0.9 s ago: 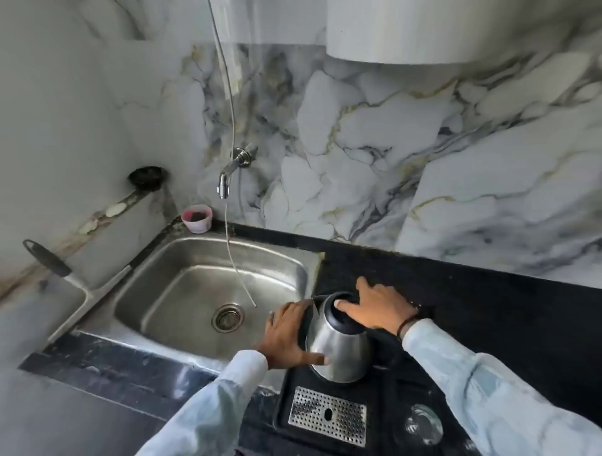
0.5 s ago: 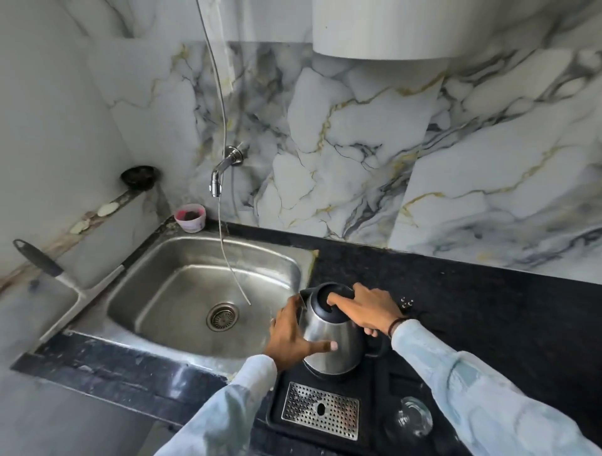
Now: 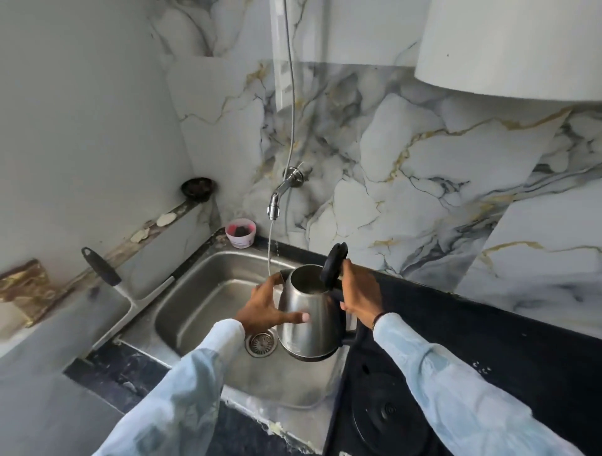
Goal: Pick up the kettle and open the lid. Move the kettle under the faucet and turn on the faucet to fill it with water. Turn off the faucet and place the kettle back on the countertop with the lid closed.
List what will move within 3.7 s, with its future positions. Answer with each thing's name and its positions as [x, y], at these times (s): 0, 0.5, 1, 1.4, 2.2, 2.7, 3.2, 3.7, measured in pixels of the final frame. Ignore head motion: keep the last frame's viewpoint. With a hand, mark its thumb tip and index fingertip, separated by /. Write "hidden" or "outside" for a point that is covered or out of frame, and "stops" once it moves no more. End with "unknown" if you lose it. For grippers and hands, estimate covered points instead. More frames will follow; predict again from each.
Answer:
stainless steel kettle with black lid and handle: [310, 316] [268, 305] [212, 231] [220, 221] [208, 232] [218, 231] [214, 213] [268, 286]
left hand: [308, 316]/[289, 276] [265, 238]/[253, 240] [199, 209]/[183, 197] [218, 228]/[203, 215] [211, 192]/[207, 193] [211, 210]/[209, 208] [203, 191]/[198, 190] [259, 263]/[249, 259]
right hand: [342, 262]/[334, 284] [299, 256]/[286, 276] [239, 197]/[234, 216] [240, 188]/[236, 205] [229, 198]/[227, 216] [236, 196]/[237, 215] [232, 172]/[233, 186] [292, 245]/[294, 264]

